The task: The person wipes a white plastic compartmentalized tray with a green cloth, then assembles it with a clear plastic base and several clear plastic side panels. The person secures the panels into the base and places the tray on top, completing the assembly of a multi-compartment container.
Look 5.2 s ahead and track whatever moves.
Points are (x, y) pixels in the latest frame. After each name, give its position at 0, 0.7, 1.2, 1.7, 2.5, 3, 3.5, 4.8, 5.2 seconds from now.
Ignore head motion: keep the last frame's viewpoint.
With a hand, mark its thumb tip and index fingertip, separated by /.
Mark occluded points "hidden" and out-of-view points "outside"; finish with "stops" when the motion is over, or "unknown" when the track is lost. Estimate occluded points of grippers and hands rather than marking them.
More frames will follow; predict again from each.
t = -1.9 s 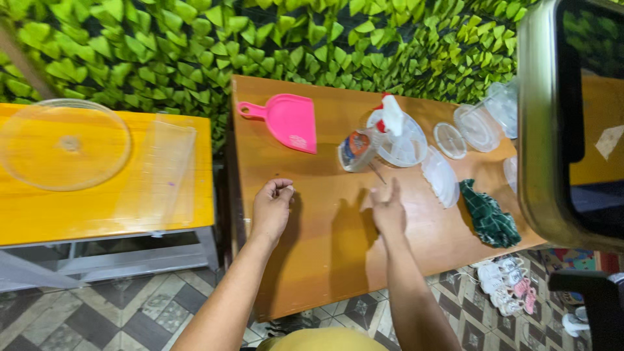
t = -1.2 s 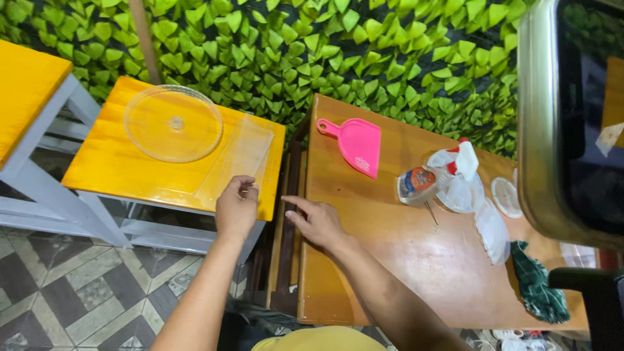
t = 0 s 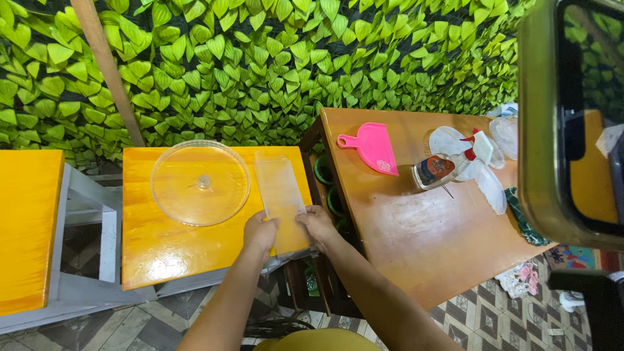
round clear plastic base: (201, 182) (223, 192) (397, 214) (450, 237) (455, 230) (456, 234) (449, 235) (420, 239) (421, 234)
clear slotted plastic panel: hidden hidden hidden hidden hidden (490, 212) (509, 178) (463, 189) (485, 186)
stack of clear plastic panels: (283, 203) (311, 190) (436, 219) (484, 238) (474, 217) (485, 228) stops
left hand: (277, 220)/(264, 210) (257, 217)/(259, 207) (408, 254)/(414, 244) (448, 273)/(452, 268) (469, 243)/(463, 241) (511, 238)/(497, 227) (463, 217)/(452, 204) (401, 223)/(391, 214) (401, 221)/(392, 214)
right hand: (296, 215)/(302, 209) (331, 209)/(334, 190) (444, 243)/(448, 223) (488, 255)/(489, 241) (482, 225)/(485, 216) (516, 212)/(514, 210) (487, 207)/(481, 202) (458, 210)/(458, 207) (466, 212)/(467, 207)

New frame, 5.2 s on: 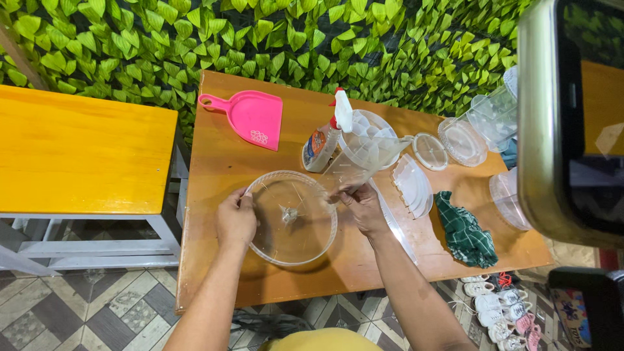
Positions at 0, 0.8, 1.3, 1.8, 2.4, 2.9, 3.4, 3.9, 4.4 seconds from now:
round clear plastic base: (290, 217) (287, 218) (319, 203) (295, 202) (233, 212) (206, 198) (190, 182) (190, 180) (205, 184)
clear slotted plastic panel: (363, 166) (327, 162) (252, 163) (197, 200) (115, 218) (111, 211) (107, 186) (106, 185) (118, 189)
left hand: (249, 194)/(250, 188) (241, 196)/(244, 190) (283, 195)/(264, 178) (249, 188)/(245, 184) (165, 205)/(164, 196) (149, 199)/(148, 188) (140, 178)/(140, 172) (140, 174)/(140, 166) (146, 181)/(149, 172)
right hand: (341, 195)/(342, 189) (329, 203)/(325, 195) (339, 179)/(325, 156) (311, 176)/(316, 133) (226, 186)/(223, 164) (186, 183)/(181, 163) (170, 163)/(171, 148) (168, 160)/(169, 147) (252, 161)/(251, 143)

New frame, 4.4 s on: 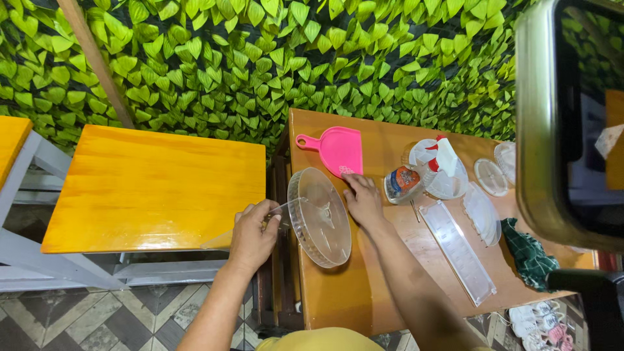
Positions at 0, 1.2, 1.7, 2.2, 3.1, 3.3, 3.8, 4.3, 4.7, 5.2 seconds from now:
round clear plastic base: (320, 217) (321, 216) (331, 213) (336, 214) (346, 211) (346, 214) (340, 207) (336, 190) (338, 190) (332, 219)
clear slotted plastic panel: (253, 224) (250, 226) (249, 225) (252, 228) (262, 228) (259, 229) (253, 216) (285, 249) (295, 219) (332, 187)
left hand: (277, 217)/(277, 208) (287, 212)/(287, 206) (301, 206)/(299, 201) (304, 209)/(302, 204) (311, 208)/(308, 205) (312, 209)/(310, 207) (307, 198)/(305, 196) (295, 182)/(299, 165) (282, 170)/(307, 161) (304, 191)/(310, 187)
right hand: (345, 190)/(344, 174) (347, 175)/(347, 173) (329, 194)/(331, 189) (330, 194)/(336, 192) (337, 200)/(343, 192) (337, 200)/(344, 195) (357, 192)/(356, 179) (364, 199)/(362, 175) (371, 181)/(364, 169) (363, 184)/(347, 182)

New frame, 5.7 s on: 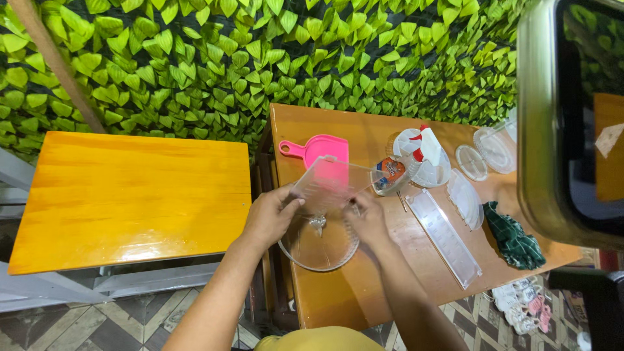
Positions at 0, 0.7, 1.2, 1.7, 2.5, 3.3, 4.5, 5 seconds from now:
round clear plastic base: (318, 226) (319, 230) (324, 235) (330, 223) (354, 245) (365, 251) (359, 248) (358, 254)
clear slotted plastic panel: (327, 185) (328, 190) (325, 203) (311, 239) (364, 205) (361, 197) (371, 192) (365, 198)
clear slotted plastic panel: hidden hidden hidden hidden hidden (425, 228) (463, 242) (423, 205)
left hand: (301, 202)/(301, 196) (294, 211)/(296, 194) (290, 221)/(290, 209) (304, 214)/(289, 185) (334, 235)/(328, 210) (360, 253)/(357, 237) (370, 256)/(358, 254) (326, 268)/(302, 241)
right hand: (341, 212)/(340, 200) (326, 223)/(328, 219) (360, 213)/(366, 204) (364, 216)/(366, 201) (379, 227)/(378, 227) (423, 235)/(444, 208) (433, 243)/(429, 239) (409, 218)/(404, 218)

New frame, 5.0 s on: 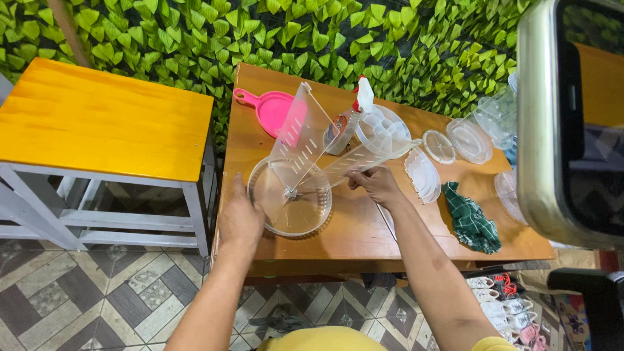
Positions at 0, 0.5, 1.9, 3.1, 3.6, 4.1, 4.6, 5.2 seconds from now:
round clear plastic base: (290, 195) (287, 198) (286, 195) (327, 187) (332, 187) (328, 184) (317, 183) (313, 181)
clear slotted plastic panel: (300, 139) (310, 136) (317, 138) (304, 119) (253, 153) (247, 171) (237, 178) (235, 186)
clear slotted plastic panel: (366, 161) (358, 163) (351, 174) (266, 148) (253, 175) (247, 162) (233, 167) (228, 174)
left hand: (254, 202)/(235, 173) (251, 200)/(240, 198) (254, 203)/(246, 195) (301, 208)/(300, 201) (296, 162)/(303, 146) (290, 166)/(282, 162) (270, 168)/(261, 165) (258, 174)/(251, 171)
right hand: (350, 173)/(348, 175) (342, 175)/(339, 175) (326, 200)/(325, 197) (350, 170)/(353, 162) (340, 169)/(343, 162) (353, 157)/(348, 139) (339, 156)/(332, 154) (297, 156)/(292, 139)

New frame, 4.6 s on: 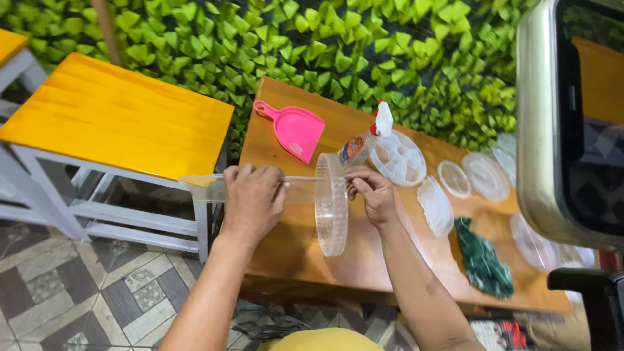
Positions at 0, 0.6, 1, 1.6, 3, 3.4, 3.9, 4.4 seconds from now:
round clear plastic base: (331, 204) (328, 201) (330, 203) (332, 203) (319, 205) stops
clear slotted plastic panel: (253, 191) (252, 198) (256, 196) (257, 197) (241, 193) stops
clear slotted plastic panel: (252, 180) (246, 186) (251, 186) (252, 186) (238, 182) stops
left hand: (286, 185)/(279, 181) (275, 190)/(268, 185) (281, 188)/(273, 183) (283, 189)/(276, 182) (271, 187)/(267, 183) stops
right hand: (355, 179)/(349, 177) (313, 175)/(309, 158) (314, 177)/(307, 156) (314, 142)/(309, 149) (336, 185)/(338, 181) (330, 186)/(336, 182) (327, 190)/(331, 187) (353, 179)/(352, 175)

